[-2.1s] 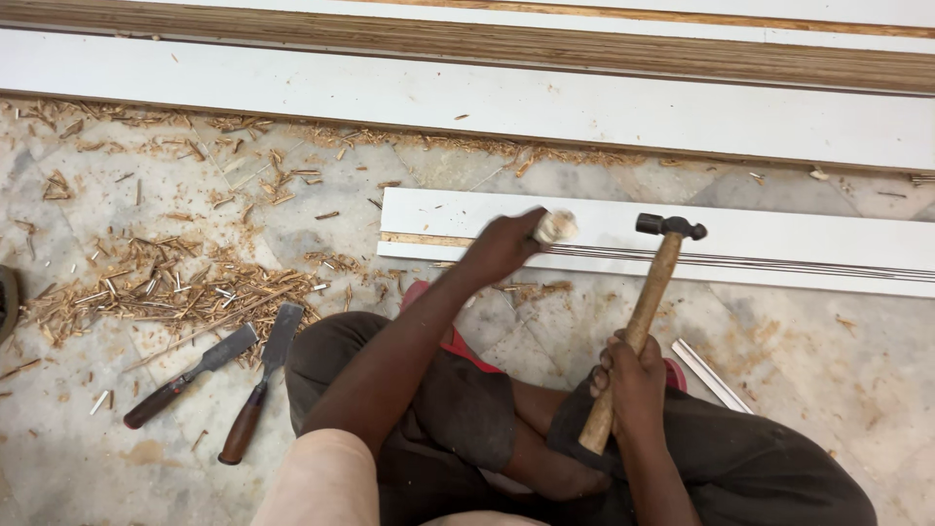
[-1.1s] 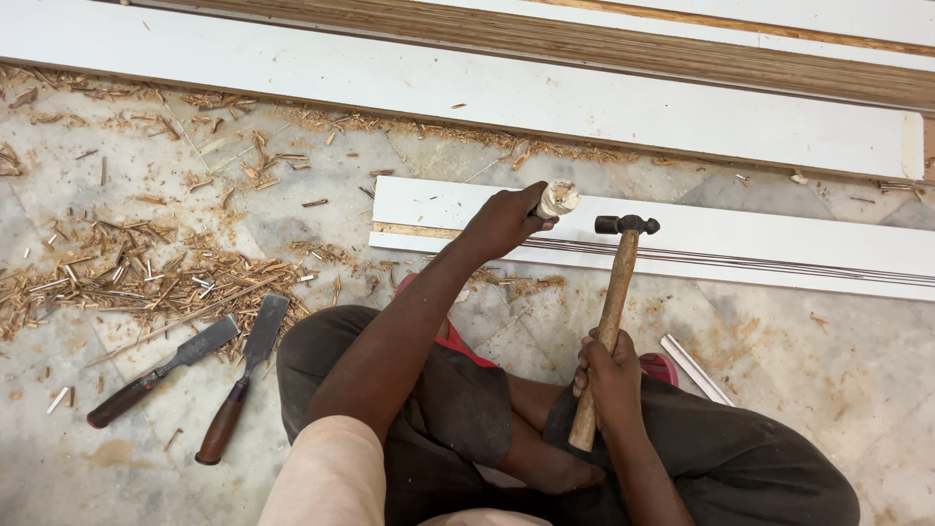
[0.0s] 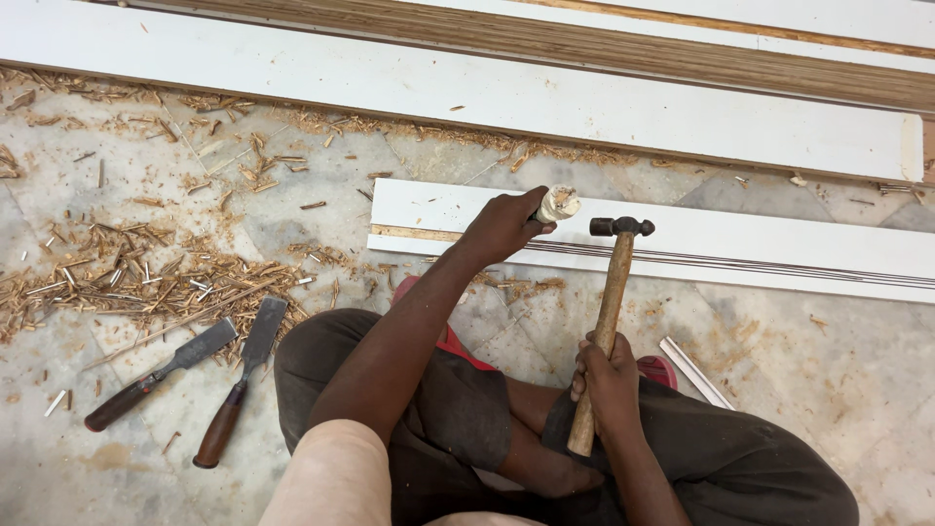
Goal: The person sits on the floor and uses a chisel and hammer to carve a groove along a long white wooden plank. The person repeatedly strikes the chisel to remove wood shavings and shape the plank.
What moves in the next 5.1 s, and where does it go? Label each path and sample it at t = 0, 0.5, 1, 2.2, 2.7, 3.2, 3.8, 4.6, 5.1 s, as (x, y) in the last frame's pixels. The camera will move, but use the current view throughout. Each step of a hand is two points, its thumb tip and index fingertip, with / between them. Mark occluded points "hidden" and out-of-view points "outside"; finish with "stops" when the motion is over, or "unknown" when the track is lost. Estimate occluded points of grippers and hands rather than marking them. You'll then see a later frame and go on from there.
ball-peen hammer with wooden handle: (609, 311) (611, 308) (588, 295) (571, 321) (560, 314) (558, 313) (560, 314) (618, 295) (614, 298)
green-handled chisel with white taped end: (544, 212) (543, 206) (491, 190) (498, 176) (537, 200) (541, 196) (546, 195) (555, 199) (556, 201)
left hand: (554, 226)/(548, 200) (555, 220)/(546, 197) (501, 194)/(518, 173) (520, 198)/(514, 173) (551, 218)/(545, 197) (555, 214)/(549, 193) (559, 217)/(552, 193) (563, 220)/(558, 204) (564, 218)/(559, 202)
right hand: (583, 343)/(587, 340) (586, 341)/(589, 337) (577, 329)/(576, 329) (555, 350)/(549, 343) (541, 347)/(538, 341) (539, 348)/(537, 338) (541, 349)/(539, 338) (597, 363)/(607, 343) (592, 363)/(599, 348)

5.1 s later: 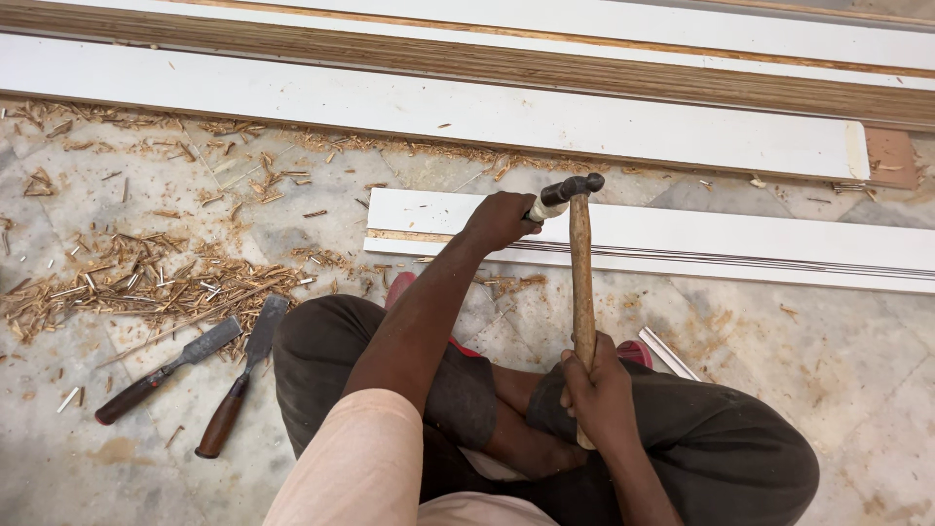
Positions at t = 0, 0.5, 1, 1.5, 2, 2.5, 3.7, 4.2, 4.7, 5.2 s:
ball-peen hammer with wooden handle: (583, 292) (589, 297) (833, 292) (764, 270) (723, 282) (762, 298) (596, 314) (591, 303) (575, 312) (587, 304)
green-handled chisel with white taped end: (532, 215) (535, 213) (534, 213) (529, 218) (531, 223) (530, 229) (519, 232) (475, 206) (484, 198) (504, 214)
left hand: (539, 231)/(535, 216) (541, 231)/(536, 216) (540, 230)/(535, 218) (536, 233)/(530, 220) (529, 237)/(530, 227) (524, 239)/(523, 232) (502, 231)/(513, 232) (463, 213)/(467, 209) (492, 214)/(491, 202) (507, 227)/(504, 214)
right hand: (564, 354)/(572, 342) (566, 358)/(578, 348) (705, 351)/(717, 353) (684, 359)/(696, 351) (654, 355)/(660, 351) (647, 352)/(651, 355) (573, 340)/(575, 347) (565, 351)/(564, 357) (551, 352)/(553, 351) (561, 352)/(564, 344)

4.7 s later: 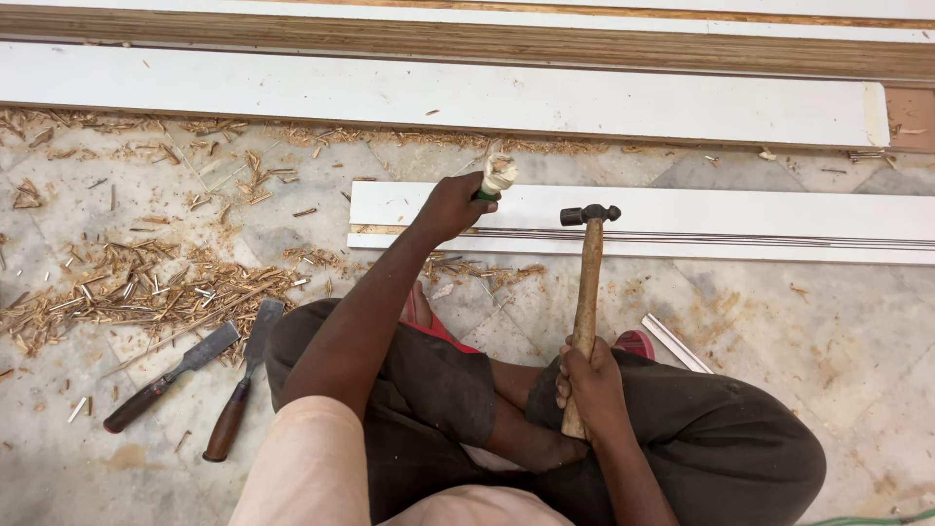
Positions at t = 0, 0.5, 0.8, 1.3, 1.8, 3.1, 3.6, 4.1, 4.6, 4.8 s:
ball-peen hammer with wooden handle: (586, 304) (598, 296) (652, 279) (577, 300) (576, 301) (571, 305) (572, 302) (571, 290) (591, 284) (638, 274)
green-handled chisel with white taped end: (485, 190) (508, 204) (512, 203) (511, 212) (503, 214) (480, 189) (486, 200) (491, 206) (506, 202) (517, 205)
left hand: (495, 206)/(493, 193) (512, 217)/(507, 204) (513, 217)/(507, 206) (512, 225)/(511, 212) (497, 222)/(498, 215) (491, 205)/(484, 192) (496, 212)/(492, 201) (500, 216)/(496, 206) (506, 218)/(507, 204) (510, 218)/(514, 207)
right hand: (563, 347)/(565, 344) (573, 347)/(576, 338) (593, 336)/(599, 326) (564, 340)/(568, 339) (554, 346)/(554, 344) (548, 346)/(551, 343) (552, 348)/(556, 343) (557, 350)/(571, 340) (571, 346)/(576, 336) (581, 334)/(592, 331)

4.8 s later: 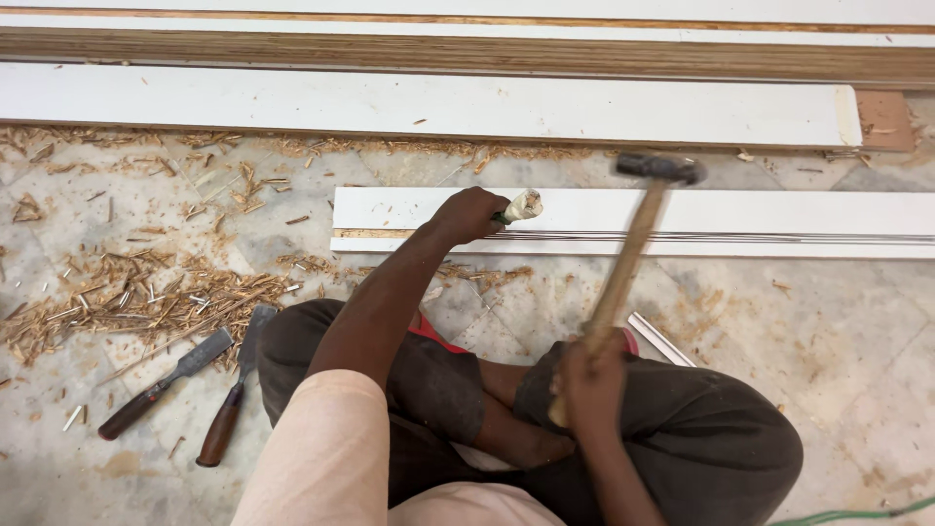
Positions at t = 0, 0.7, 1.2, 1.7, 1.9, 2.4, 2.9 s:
ball-peen hammer with wooden handle: (619, 281) (581, 300) (580, 300) (583, 289) (616, 284) (547, 307) (507, 283)
green-handled chisel with white taped end: (504, 216) (478, 230) (478, 213) (487, 219) (492, 222) (488, 221) (381, 184)
left hand: (498, 229)/(502, 218) (469, 236)/(473, 230) (480, 225)/(478, 212) (485, 234)/(484, 222) (485, 233)/(483, 225) (476, 231)/(478, 223) (402, 195)/(406, 178)
right hand: (566, 340)/(577, 337) (557, 349)/(559, 343) (553, 348)/(556, 342) (559, 344)/(561, 332) (564, 343)/(571, 338) (531, 351)/(534, 349) (528, 326)/(512, 338)

